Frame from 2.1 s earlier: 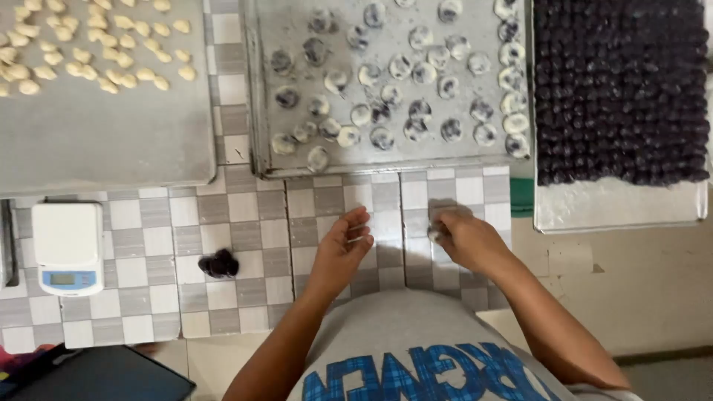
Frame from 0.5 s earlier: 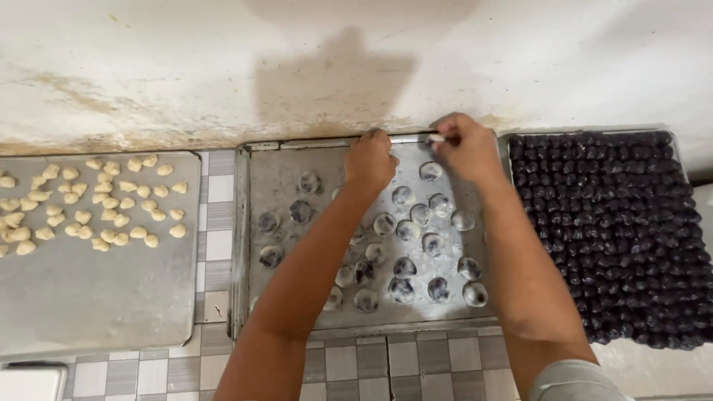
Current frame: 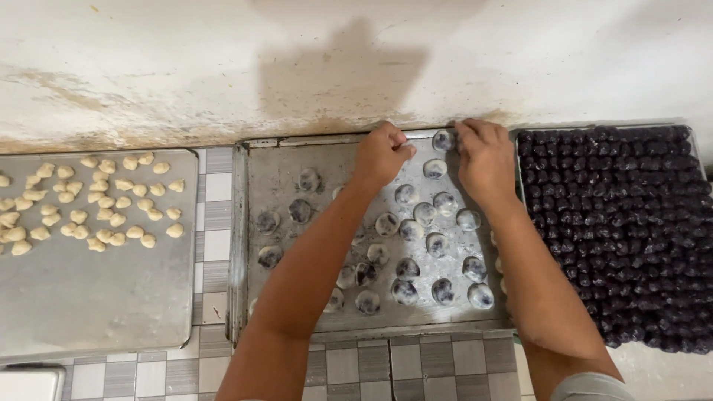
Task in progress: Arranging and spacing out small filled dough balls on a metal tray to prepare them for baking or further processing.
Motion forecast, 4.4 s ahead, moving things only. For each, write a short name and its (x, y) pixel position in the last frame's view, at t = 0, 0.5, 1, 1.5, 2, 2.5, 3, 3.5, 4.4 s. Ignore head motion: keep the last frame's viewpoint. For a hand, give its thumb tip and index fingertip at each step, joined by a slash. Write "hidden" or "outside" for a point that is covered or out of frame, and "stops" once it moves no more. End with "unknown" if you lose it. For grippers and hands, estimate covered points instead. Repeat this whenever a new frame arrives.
filled dough ball: (402, 146) (423, 143) stops
filled dough ball: (359, 176) (359, 176) (375, 166) (392, 157) (400, 146) stops
filled dough ball: (342, 195) (342, 195) hidden hidden hidden (353, 173) (375, 147) (372, 147) hidden
filled dough ball: (309, 179) (309, 179) (309, 179) (309, 179) (309, 179) (309, 179) (309, 179) (315, 182) (351, 148)
left hand: (411, 150)/(402, 142) (428, 140)/(418, 135) (382, 157)/(371, 151) (392, 154)/(384, 150) (379, 155)/(376, 155) (353, 184)/(350, 180) (361, 146)/(358, 138) (312, 184)/(308, 181) (290, 213)/(286, 211)
right hand: (464, 145)/(456, 125) (459, 169)/(442, 140) (431, 170)/(421, 138) (449, 175)/(434, 125) (412, 171)/(399, 143) (415, 187)/(409, 134) (390, 173)/(376, 145) (396, 170)/(378, 139) (366, 173)/(352, 147)

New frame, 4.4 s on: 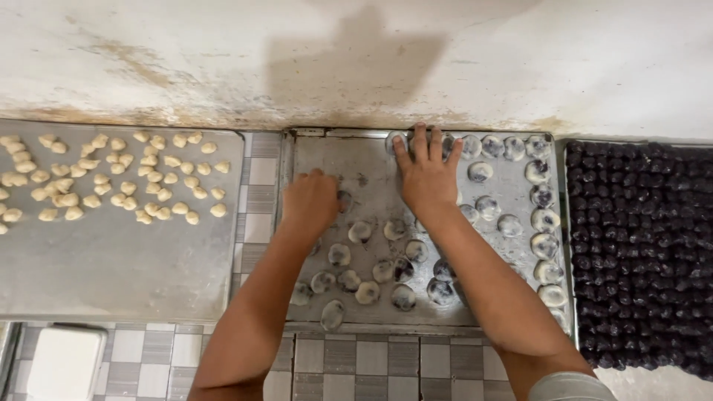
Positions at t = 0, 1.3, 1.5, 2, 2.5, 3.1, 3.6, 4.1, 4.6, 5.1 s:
filled dough ball: (342, 199) (370, 143) (370, 141) hidden hidden hidden hidden hidden hidden hidden
filled dough ball: hidden (313, 210) (316, 211) (350, 136) (346, 138) (350, 142) stops
filled dough ball: (360, 232) (360, 232) (360, 232) (360, 232) (360, 232) (368, 221) (331, 140) stops
filled dough ball: (309, 243) (309, 243) (309, 243) (309, 243) (309, 243) (309, 243) (309, 243) (309, 243) (316, 225) (307, 142)
left hand: (331, 202)/(328, 200) (311, 207)/(309, 196) (313, 217)/(309, 212) (353, 146)/(344, 133) (336, 150)/(338, 140) (370, 237)/(373, 217) (331, 140)/(324, 125) (320, 180)/(313, 158) (315, 234)/(312, 226) (304, 137)/(299, 134)
right hand: (409, 170)/(397, 143) (383, 165)/(371, 133) (383, 172)/(369, 139) (372, 173)/(363, 139) (365, 169)/(351, 137) (390, 176)/(371, 136) (373, 173)/(355, 141) (345, 167)/(331, 138) (359, 161)/(343, 128) (336, 159)/(320, 139)

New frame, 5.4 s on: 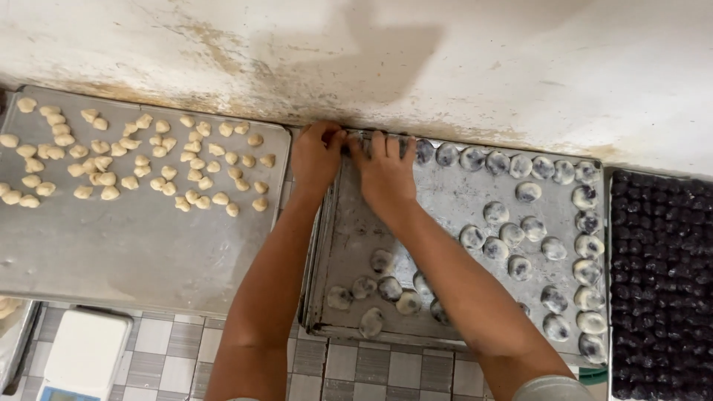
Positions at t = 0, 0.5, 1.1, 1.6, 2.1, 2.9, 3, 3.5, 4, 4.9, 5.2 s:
left hand: (340, 133)/(336, 130) (325, 149)/(324, 146) (315, 152)/(318, 150) stops
right hand: (369, 166)/(354, 139) (377, 170)/(363, 138) (376, 178)/(407, 141) (404, 182)/(437, 149) (440, 175)/(475, 146) (507, 181)/(537, 157) (499, 183)/(534, 160) (560, 179)/(599, 159) (529, 185)/(561, 167) (455, 180)/(491, 153) (430, 181)/(463, 152)

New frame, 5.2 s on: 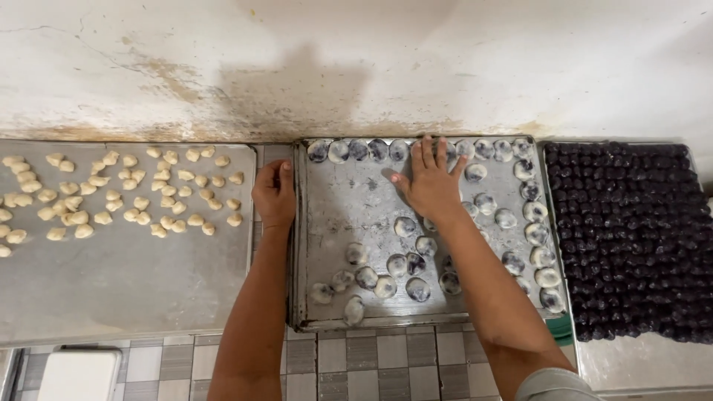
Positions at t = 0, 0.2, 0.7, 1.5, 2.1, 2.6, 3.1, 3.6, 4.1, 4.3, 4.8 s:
filled dough ball: (476, 173) (476, 173) (476, 173) (476, 173) (476, 173) (476, 173) (475, 174) (512, 169) stops
filled dough ball: (485, 204) (485, 204) (485, 204) (485, 204) (485, 204) (485, 204) (485, 204) (485, 204) (485, 204) (485, 204) (487, 178)
left hand: (284, 161)/(286, 162) (283, 161)/(286, 161) (284, 160)/(287, 161) (283, 162)/(286, 161) (283, 160)/(283, 161) (281, 159)/(283, 163) (281, 162)/(282, 162) (280, 162)/(281, 162) (335, 155)/(336, 148) (450, 190)/(436, 172) (459, 199)/(455, 182)
right hand: (390, 174)/(416, 146) (372, 181)/(395, 148) (349, 186)/(371, 149) (301, 199)/(315, 156) (459, 187)/(473, 162) (485, 179)/(498, 168) (476, 178)/(481, 166) (517, 170)/(525, 163) (510, 199)/(524, 178) (489, 212)/(497, 195) (483, 189)/(488, 178)

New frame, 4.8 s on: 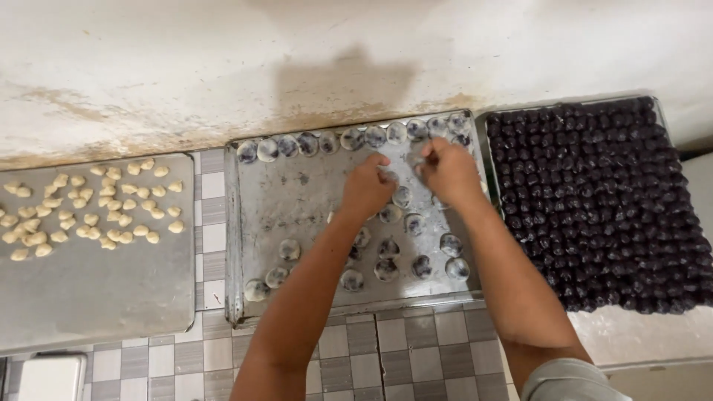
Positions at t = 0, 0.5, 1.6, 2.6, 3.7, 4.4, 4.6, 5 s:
filled dough ball: (387, 176) (379, 159) (397, 153) hidden hidden hidden hidden (400, 154)
filled dough ball: (369, 207) (369, 207) (370, 207) (378, 155) hidden hidden hidden hidden
filled dough ball: hidden hidden hidden (344, 182) (354, 161) stops
filled dough ball: (289, 250) (289, 250) (289, 250) hidden hidden (290, 250) (314, 184) (325, 158)
left hand: (393, 184)/(388, 167) (389, 162)/(382, 148) (361, 204)/(357, 203) (346, 188)/(341, 182) (321, 194)/(317, 185) (287, 254)/(289, 240) (318, 188)/(314, 181) (330, 160)/(323, 149)
right hand: (420, 171)/(423, 159) (412, 167)/(420, 129) (383, 188)/(395, 150) (360, 194)/(367, 153) (340, 199)/(349, 158) (354, 190)/(363, 153) (344, 193)/(352, 154) (332, 199)/(337, 154)

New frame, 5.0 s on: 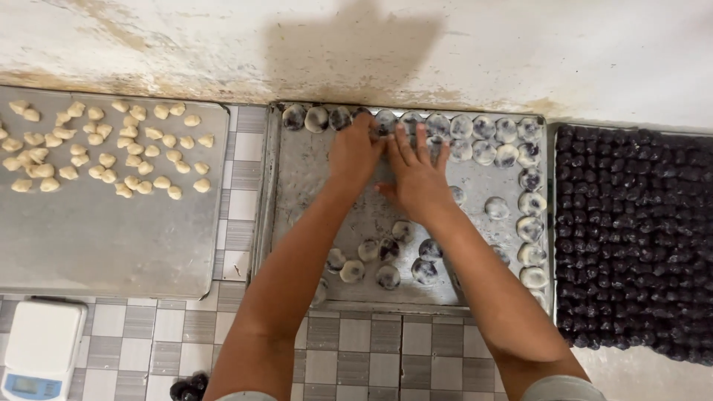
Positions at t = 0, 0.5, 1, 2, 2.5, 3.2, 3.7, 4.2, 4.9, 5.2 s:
filled dough ball: (369, 250) (362, 241) (356, 159) (353, 144) (353, 144) hidden hidden hidden hidden hidden
filled dough ball: (402, 231) (402, 231) (402, 231) (401, 228) (360, 184) (330, 144) (326, 146) hidden hidden hidden
filled dough ball: (306, 259) (306, 259) (306, 259) (306, 259) (306, 259) (306, 259) (312, 260) (308, 142) stops
filled dough ball: (282, 270) (282, 270) (282, 270) (282, 270) (282, 270) (282, 270) (282, 270) (282, 270) (287, 271) (290, 257)
left hand: (380, 143)/(375, 129) (372, 259)/(364, 237) (367, 160)/(356, 152) (404, 225)/(390, 203) (364, 184)/(360, 182) (313, 160)/(313, 155) (314, 272)/(317, 253) (311, 138)/(309, 135) (283, 276)/(280, 263) (290, 259)/(286, 253)
right hand: (376, 187)/(390, 138) (362, 183)/(379, 142) (381, 168)/(387, 131) (388, 152)/(403, 107) (380, 190)/(393, 147) (323, 177)/(333, 135) (325, 174)/(339, 129) (318, 178)/(334, 133) (300, 179)/(317, 134) (301, 175)/(317, 137)

